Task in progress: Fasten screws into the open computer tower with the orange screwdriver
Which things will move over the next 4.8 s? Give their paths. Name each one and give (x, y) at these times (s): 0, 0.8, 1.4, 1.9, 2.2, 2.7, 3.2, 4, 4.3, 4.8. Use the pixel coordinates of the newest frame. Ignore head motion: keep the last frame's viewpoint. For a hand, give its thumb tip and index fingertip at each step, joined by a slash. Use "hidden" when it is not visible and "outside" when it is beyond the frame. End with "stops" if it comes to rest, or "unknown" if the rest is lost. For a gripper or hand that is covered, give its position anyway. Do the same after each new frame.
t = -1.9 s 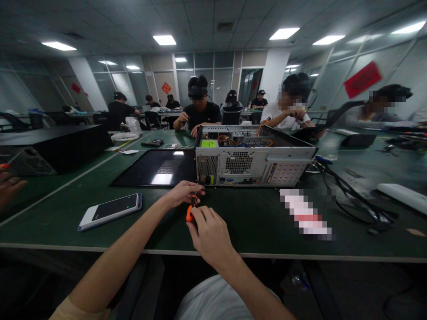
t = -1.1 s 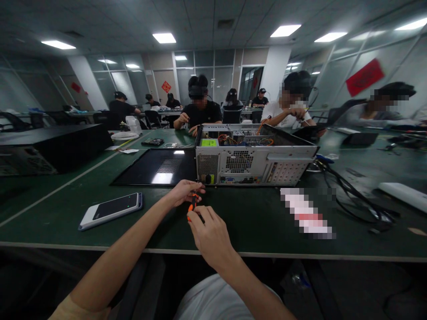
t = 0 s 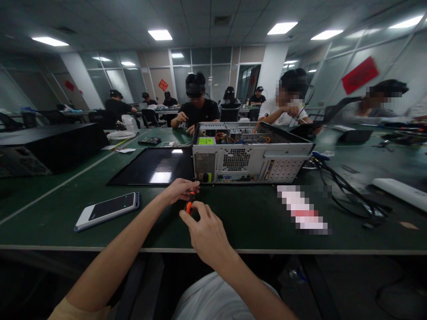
right hand: (193, 222)/(181, 212) (192, 219)/(184, 210) (188, 220)/(190, 212) (189, 220)/(185, 211) (192, 225)/(181, 215) (189, 220)/(189, 214) (191, 224)/(180, 216) (191, 222)/(180, 214) (188, 221)/(183, 210) (189, 219)/(185, 210)

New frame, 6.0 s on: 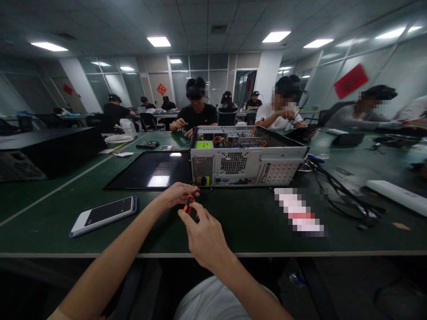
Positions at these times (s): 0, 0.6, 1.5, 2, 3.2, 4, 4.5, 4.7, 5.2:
right hand: (189, 224)/(179, 210) (187, 222)/(183, 211) (187, 225)/(189, 217) (189, 221)/(183, 219) (186, 222)/(182, 216) (187, 223)/(183, 220) (190, 222)/(187, 215) (192, 223)/(183, 218) (185, 227)/(186, 221)

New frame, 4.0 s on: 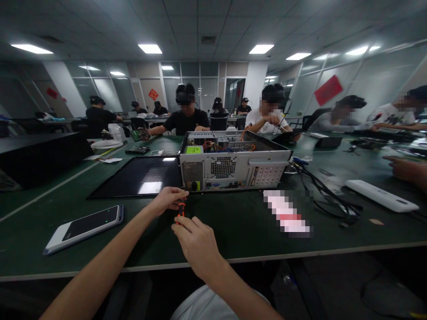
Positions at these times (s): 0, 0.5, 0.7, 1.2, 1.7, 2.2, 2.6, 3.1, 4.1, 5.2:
left hand: (192, 192)/(186, 196) (190, 193)/(187, 195) (188, 193)/(188, 193) (186, 189)/(185, 197) (178, 200)/(186, 193) (180, 202)/(187, 197) (181, 199)/(185, 197) stops
right hand: (177, 231)/(172, 228) (180, 229)/(177, 222) (182, 230)/(173, 225) (174, 235)/(176, 228) (179, 230)/(172, 225) (174, 234)/(177, 221) (177, 232)/(175, 225) (179, 231)/(177, 228) stops

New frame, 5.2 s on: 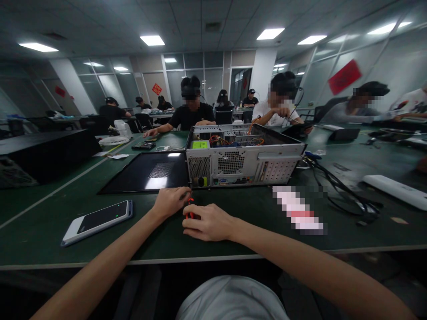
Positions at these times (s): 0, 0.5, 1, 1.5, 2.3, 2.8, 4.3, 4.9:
left hand: (188, 193)/(189, 191) (188, 195)/(187, 193) (193, 216)/(204, 200) (196, 218)/(206, 202) (196, 189)/(193, 195) (193, 189)/(194, 193) (197, 187)/(193, 192) (196, 186)/(193, 192)
right hand: (186, 231)/(185, 224) (185, 228)/(181, 218) (189, 222)/(183, 215) (186, 225)/(184, 217) (186, 230)/(186, 224) (184, 232)/(189, 217) (184, 229)/(184, 221) (185, 227)/(178, 223)

